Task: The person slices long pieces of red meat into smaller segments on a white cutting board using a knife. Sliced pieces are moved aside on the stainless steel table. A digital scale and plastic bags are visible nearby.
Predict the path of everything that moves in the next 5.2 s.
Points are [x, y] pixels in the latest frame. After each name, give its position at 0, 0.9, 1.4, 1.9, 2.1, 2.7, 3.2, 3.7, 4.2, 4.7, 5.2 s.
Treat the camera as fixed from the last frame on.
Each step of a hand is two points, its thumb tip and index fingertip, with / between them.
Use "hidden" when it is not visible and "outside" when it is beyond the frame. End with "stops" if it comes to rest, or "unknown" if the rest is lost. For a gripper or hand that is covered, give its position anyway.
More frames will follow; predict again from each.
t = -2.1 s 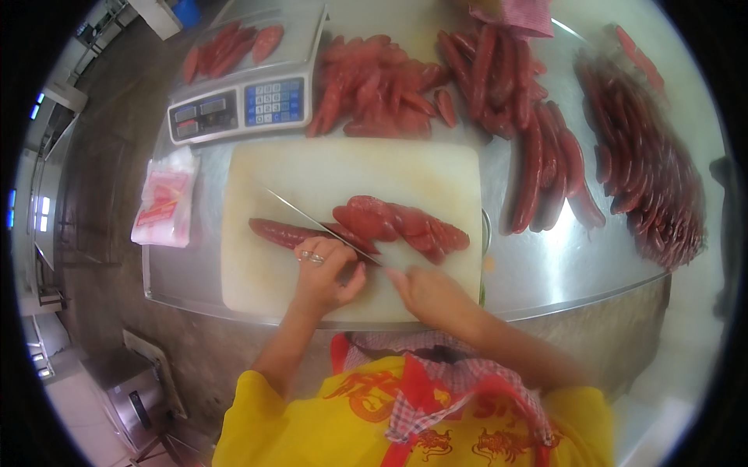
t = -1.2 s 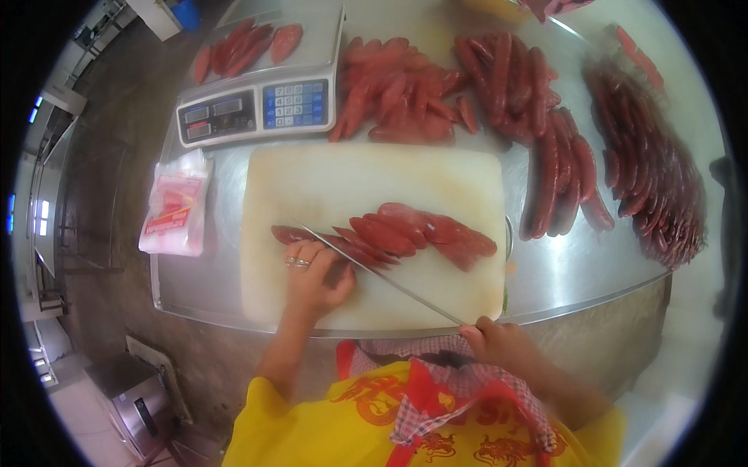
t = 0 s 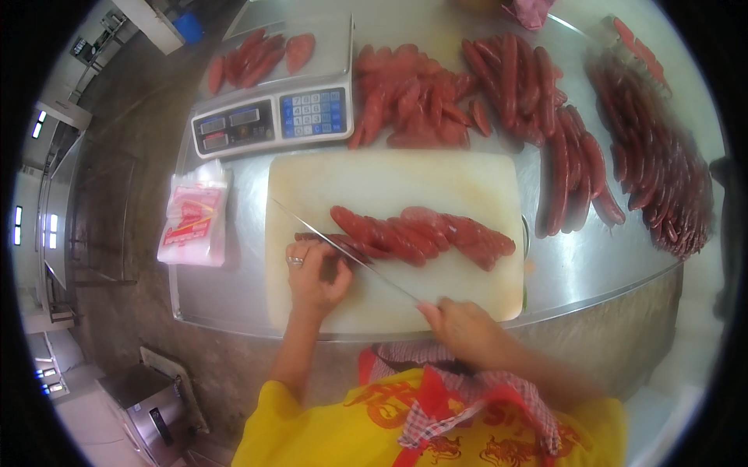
long kitchen knife: [372, 269] [345, 248] [522, 265] [513, 277] [506, 262] [547, 161] [589, 219] [598, 228] [538, 223] [521, 234] [523, 294]
long red sausage: [397, 238] [393, 228] [427, 217] [418, 225] [420, 199] [395, 111] [395, 111] hidden hidden hidden hidden
long red sausage: hidden hidden hidden hidden hidden [492, 72] [476, 86] [500, 64] [411, 239] [414, 251] [422, 257]
left hand: [338, 262]/[333, 251] [327, 256]/[310, 240] [428, 199]/[400, 179] [468, 263]/[402, 231] [446, 202]/[408, 182] [404, 130]/[371, 104] [490, 80]/[475, 66] [473, 89]/[454, 80] [374, 252]/[361, 220] [443, 269]/[425, 235] [455, 286]/[462, 280]
right hand: [419, 314]/[442, 317] [403, 284]/[421, 297] [554, 282]/[547, 321] [544, 285]/[541, 319] [539, 269]/[538, 308] [570, 189]/[553, 229] [601, 254]/[573, 281] [608, 268]/[578, 294] [574, 268]/[558, 298] [570, 279]/[561, 303] [577, 324]/[584, 327]

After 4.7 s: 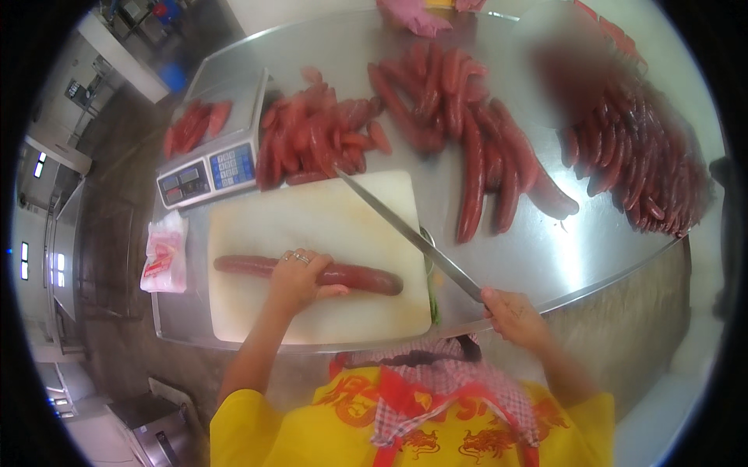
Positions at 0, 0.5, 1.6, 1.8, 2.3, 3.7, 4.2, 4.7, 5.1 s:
long kitchen knife: [423, 245] [429, 307] [384, 315] [368, 298] [360, 302] [325, 296] [307, 284] [285, 276] [278, 275]
long red sausage: [310, 272] [312, 277] [302, 281] [301, 275] [299, 274] [291, 273] [288, 272] stops
left hand: [346, 287]/[328, 258] [357, 303]/[356, 296] [343, 303]/[340, 297] [343, 300]/[339, 292] [332, 298]/[326, 291] [296, 291]/[287, 282] [285, 288]/[276, 281] [274, 285]/[266, 278] [272, 289]/[264, 281]
right hand: [484, 287]/[489, 314] [494, 338]/[516, 340] [434, 339]/[454, 345] [416, 331]/[438, 339] [406, 336]/[428, 339] [371, 337]/[398, 343] [352, 325]/[378, 327] [328, 316]/[356, 321] [318, 313]/[345, 314]

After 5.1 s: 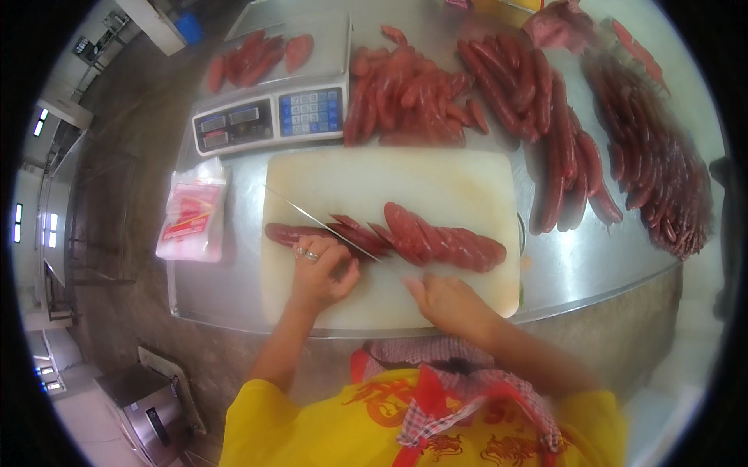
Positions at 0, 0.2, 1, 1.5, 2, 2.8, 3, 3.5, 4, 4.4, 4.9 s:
long kitchen knife: [358, 248] [387, 271] [360, 267] [361, 277] [348, 271] [516, 254] [528, 275] [502, 214] [550, 173] [572, 206] [597, 231]
long red sausage: [379, 242] [382, 240] [381, 240] [380, 239] [382, 239] [421, 237] [446, 236] [424, 128] [412, 105] [425, 111] hidden
left hand: [350, 263]/[346, 254] [332, 256]/[329, 248] [312, 255]/[310, 247] [297, 250]/[295, 240] [292, 246]/[284, 237] [361, 200]/[365, 200] [407, 228]/[387, 208] [438, 143]/[391, 120] [426, 72]/[387, 53] [465, 243]/[474, 228] [487, 126]/[502, 115]
right hand: [410, 294]/[431, 295] [444, 312]/[464, 320] [403, 304]/[423, 306] [407, 316]/[423, 315] [404, 307]/[428, 317] [550, 283]/[542, 320] [559, 292]/[553, 328] [526, 218]/[528, 260] [575, 202]/[560, 243] [591, 241]/[568, 275] [608, 270]/[580, 298]

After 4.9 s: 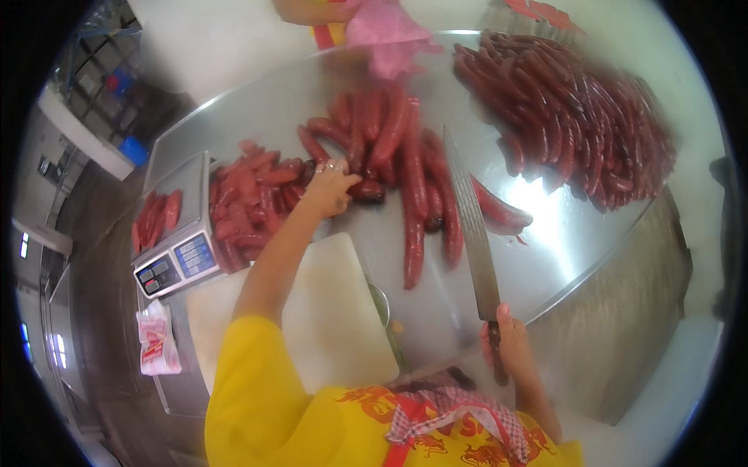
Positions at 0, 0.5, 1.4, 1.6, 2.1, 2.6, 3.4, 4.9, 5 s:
long kitchen knife: [480, 259] [462, 256] [363, 325] [377, 328] [407, 341] [396, 346] [369, 313] [386, 338] [388, 339]
long red sausage: [331, 167] [238, 172] [303, 347] [313, 344] [310, 344] [310, 343] [306, 328] [314, 353] [316, 353]
left hand: [345, 198]/[356, 180] [161, 171]/[175, 142] [343, 336]/[330, 316] [346, 329]/[337, 317] [337, 334]/[335, 315] [340, 325]/[331, 308] [345, 320]/[338, 308] [341, 343]/[338, 312] [343, 346]/[338, 312]
right hand: [504, 300]/[484, 337] [495, 306]/[479, 341] [421, 360]/[441, 355] [427, 369]/[450, 361] [430, 366]/[458, 359] [429, 379]/[456, 374] [404, 343]/[425, 345] [423, 375]/[445, 377] [424, 380]/[446, 381]

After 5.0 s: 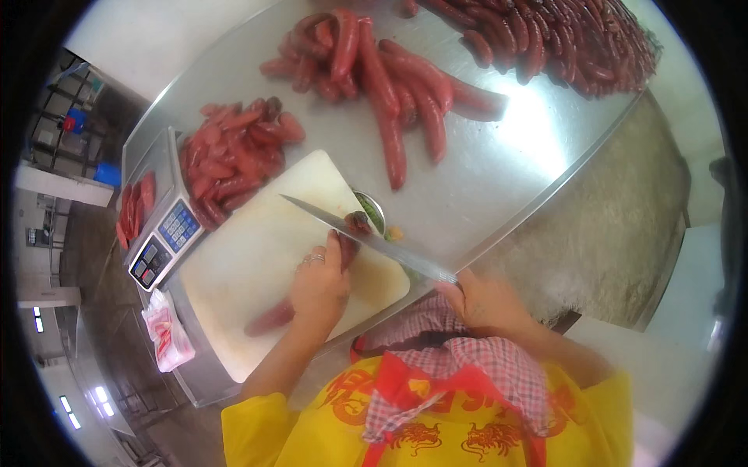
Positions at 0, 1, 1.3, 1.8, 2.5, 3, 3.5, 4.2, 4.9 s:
long kitchen knife: [389, 249] [443, 237] [401, 228] [388, 270] [387, 286] [343, 293] [324, 291] [348, 302] [304, 306]
long red sausage: [316, 284] [302, 292] [302, 298] [291, 304] [291, 306] [287, 307] stops
dark sausage tip: [358, 222] [467, 171] stops
left hand: [344, 270]/[329, 233] [344, 280]/[323, 256] [337, 295]/[307, 276] [342, 299]/[334, 294] [339, 303]/[328, 300] [328, 305]/[318, 303] [321, 307]/[309, 302] [307, 313]/[295, 308] [298, 318]/[285, 315]
right hand: [438, 286]/[463, 286] [488, 276]/[491, 294] [469, 254]/[482, 267] [455, 263]/[476, 258] [451, 287]/[474, 276] [405, 292]/[427, 284] [386, 292]/[417, 286] [405, 308]/[434, 295] [349, 312]/[382, 304]

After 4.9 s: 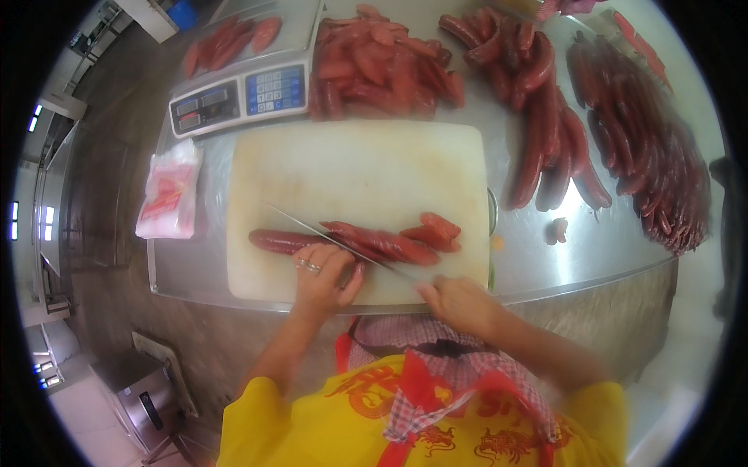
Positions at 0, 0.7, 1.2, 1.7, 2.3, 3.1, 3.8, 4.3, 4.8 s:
long kitchen knife: [368, 258] [329, 245] [314, 240] [301, 236] [290, 235] [405, 276] [477, 271] [495, 103] [586, 220]
long red sausage: [351, 245] [346, 241] [343, 240] [342, 237] [341, 234] [354, 238] [427, 207] [403, 52] [426, 61]
small sausage end slice: [441, 225] [441, 225] [441, 225] [441, 225] [441, 225] [441, 225] [441, 225] [441, 225] [554, 234]
left hand: [356, 267]/[351, 258] [330, 264]/[322, 255] [314, 260]/[307, 250] [304, 259]/[296, 251] [287, 255]/[278, 243] [255, 225]/[260, 219] [444, 214]/[391, 184] [393, 72]/[377, 63] [537, 242]/[546, 223]
right hand: [423, 291]/[442, 296] [389, 279]/[415, 284] [364, 283]/[390, 279] [355, 274]/[375, 279] [341, 275]/[364, 276] [458, 291]/[469, 321] [503, 267]/[503, 309] [520, 142]/[518, 166] [594, 266]/[573, 289]

